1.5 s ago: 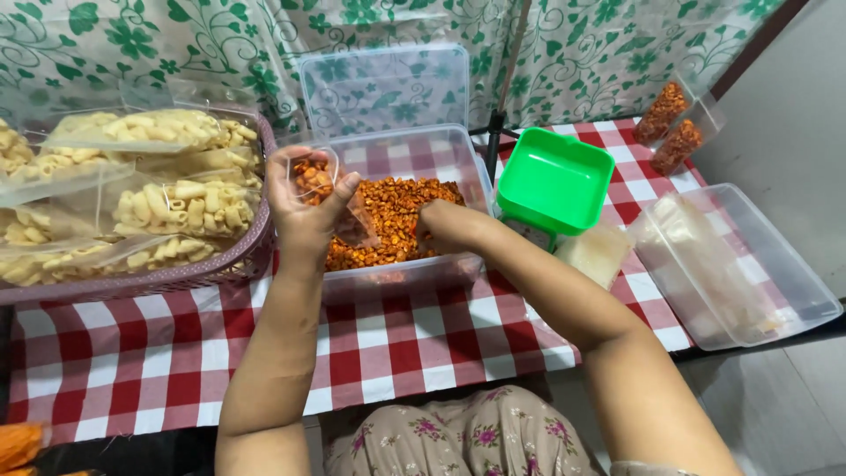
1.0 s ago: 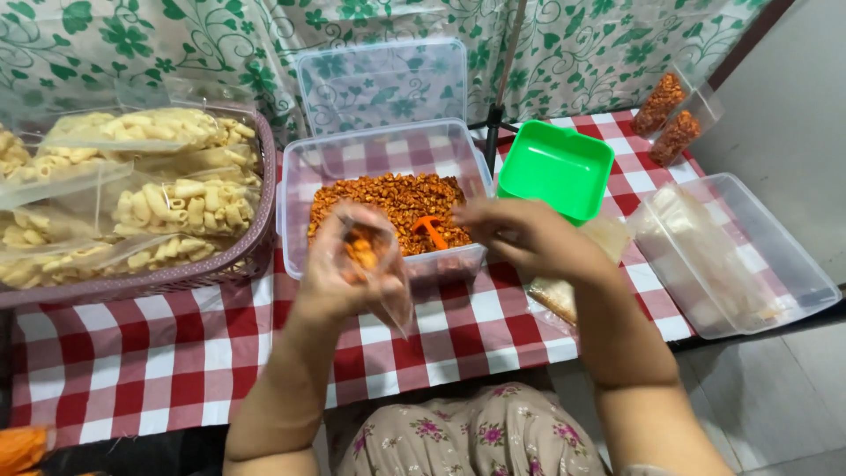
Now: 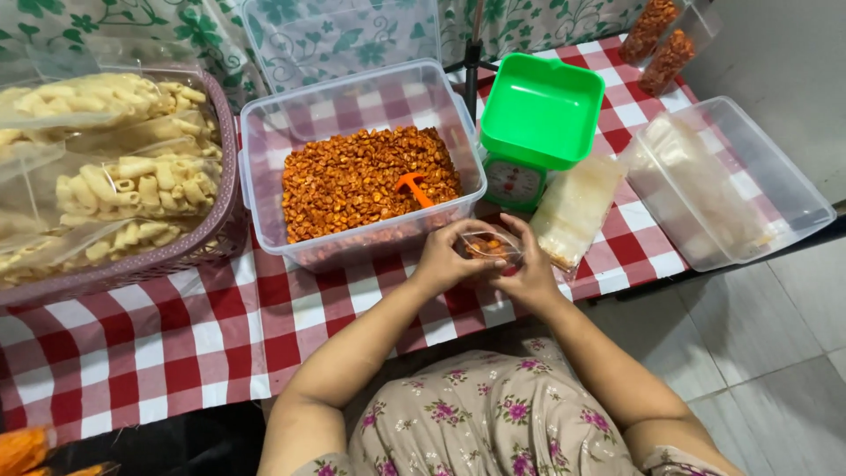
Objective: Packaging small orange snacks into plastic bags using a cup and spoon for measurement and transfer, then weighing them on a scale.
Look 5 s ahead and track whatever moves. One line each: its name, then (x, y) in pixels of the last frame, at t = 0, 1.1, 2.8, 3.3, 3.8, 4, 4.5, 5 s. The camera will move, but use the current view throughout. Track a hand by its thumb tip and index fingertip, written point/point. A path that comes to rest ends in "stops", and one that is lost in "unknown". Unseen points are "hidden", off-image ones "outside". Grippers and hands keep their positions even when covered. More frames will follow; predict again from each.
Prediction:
clear plastic bag of orange snacks: (488, 251) (499, 237) (587, 128) (569, 108) (552, 88) (552, 88) (586, 35) (432, 258)
left hand: (502, 265)/(497, 232) (511, 245)/(502, 213) (481, 236)/(454, 180) (396, 254)/(383, 235) (406, 259)/(395, 242) (407, 248)/(399, 234) (396, 247)/(389, 234) (434, 267)/(429, 254)
right hand: (487, 280)/(501, 216) (490, 283)/(517, 204) (642, 105)/(674, 108) unknown

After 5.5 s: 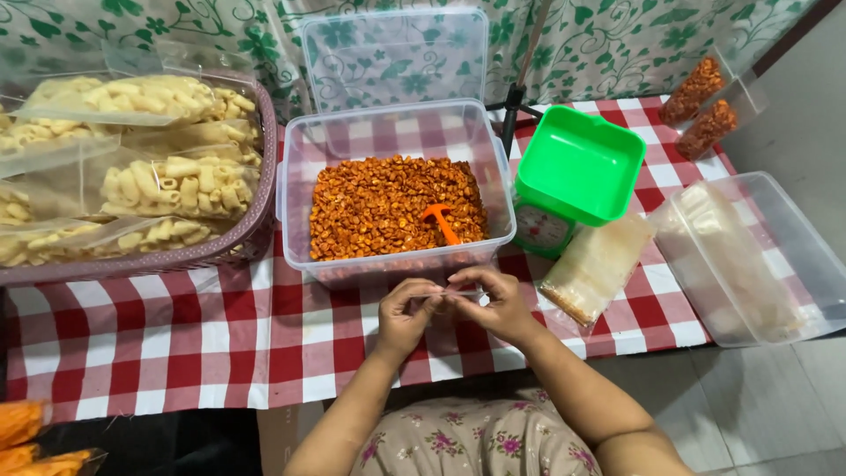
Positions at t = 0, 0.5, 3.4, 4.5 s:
clear plastic bag of orange snacks: (444, 304) (447, 304) hidden (743, 149)
left hand: (441, 295)/(440, 292) (440, 292)/(441, 291) (491, 318)/(489, 305) (551, 321)/(553, 306)

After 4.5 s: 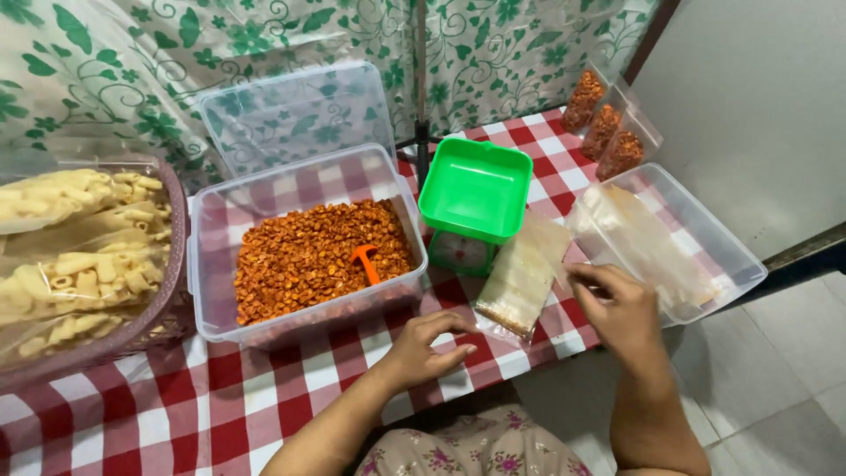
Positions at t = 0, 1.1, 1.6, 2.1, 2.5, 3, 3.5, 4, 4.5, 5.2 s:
clear plastic bag: hidden (345, 374) (322, 367) (297, 379) (318, 366) (327, 358) (318, 353) (328, 347) (326, 360) (326, 363)
left hand: (476, 349)/(476, 333) (372, 386)/(332, 342) (359, 375)/(327, 336) (349, 368)/(347, 340) (342, 371)/(333, 340) (315, 369)/(298, 345) (317, 390)/(235, 362) (269, 383)/(263, 360) (267, 381)/(267, 381) (268, 383)/(266, 374)
right hand: (572, 283)/(565, 269) (355, 355)/(351, 348) (367, 345)/(359, 344) (343, 376)/(338, 365) (347, 387)/(332, 346) (362, 382)/(345, 335) (366, 371)/(353, 326) (365, 367)/(353, 321) (363, 377)/(348, 335) (361, 382)/(344, 340)

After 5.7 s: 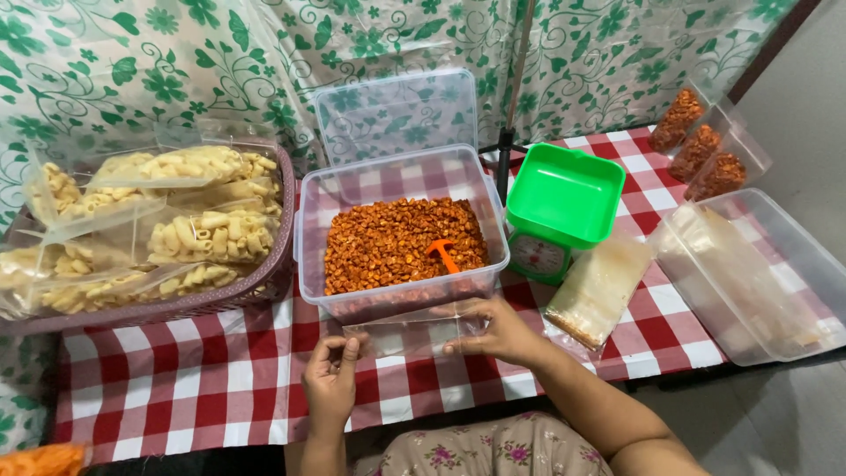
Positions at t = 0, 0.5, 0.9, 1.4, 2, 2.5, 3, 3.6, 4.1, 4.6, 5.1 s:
left hand: (354, 343)/(358, 347) (356, 348)/(357, 359) (343, 343)/(354, 344) (346, 341)/(350, 344) (370, 352)/(367, 338) (371, 347)/(372, 353) (351, 340)/(356, 332) (343, 338)/(346, 343) (344, 338)/(346, 344) (349, 341)/(350, 331) (368, 354)/(328, 335)

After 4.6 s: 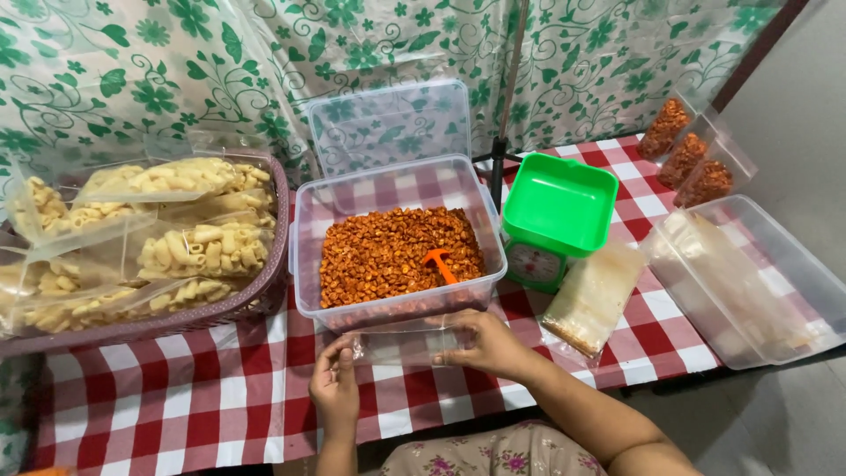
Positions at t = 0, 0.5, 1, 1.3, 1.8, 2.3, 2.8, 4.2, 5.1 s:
clear plastic bag: (407, 344) (405, 347) (384, 348) (394, 333) (368, 321) stops
orange plastic spoon: (440, 264) (440, 264) (440, 264) (440, 264) (440, 264) (451, 266) hidden (458, 239) (472, 221)
left hand: (346, 353)/(347, 342) (366, 365)/(325, 347) (418, 342)/(417, 314) (425, 343)/(391, 304) (393, 338)/(374, 289) (398, 333)/(386, 293) (400, 330)/(389, 292) (388, 329)/(376, 295) (393, 317)/(382, 287)
right hand: (435, 363)/(426, 323) (436, 364)/(426, 324) (422, 351)/(414, 331) (446, 317)/(439, 302) (499, 215)/(496, 193) (473, 264)/(444, 264) (439, 275)/(436, 273) (445, 249)/(455, 255) (458, 227)/(456, 212)

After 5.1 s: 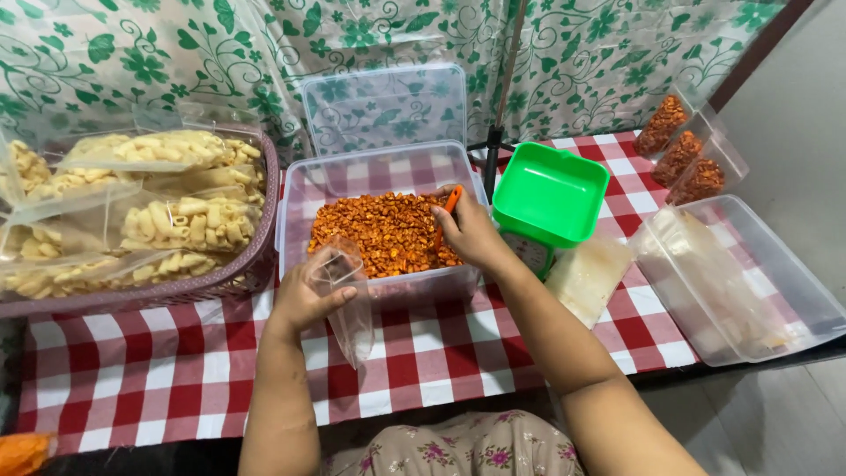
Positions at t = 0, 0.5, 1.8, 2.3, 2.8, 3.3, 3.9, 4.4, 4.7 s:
clear plastic bag: (344, 299) (349, 298) (346, 297) (347, 297) (345, 297) (392, 285) (387, 229) (383, 221) (366, 200)
orange plastic spoon: (449, 205) (453, 204) (447, 204) (448, 204) (446, 205) (458, 189) (434, 109) (385, 139) (399, 95)
left hand: (362, 297)/(355, 266) (368, 293)/(357, 267) (355, 296)/(346, 267) (361, 295)/(352, 267) (360, 303)/(355, 266) (410, 274)/(412, 230) (413, 192)/(418, 186) (417, 168)/(405, 155) (385, 157)/(364, 134)
right hand: (435, 211)/(434, 196) (437, 211)/(439, 197) (433, 213)/(435, 196) (434, 213)/(434, 196) (432, 214)/(433, 195) (449, 183)/(454, 165) (439, 60)/(442, 43) (383, 165)/(364, 150) (401, 132)/(378, 128)

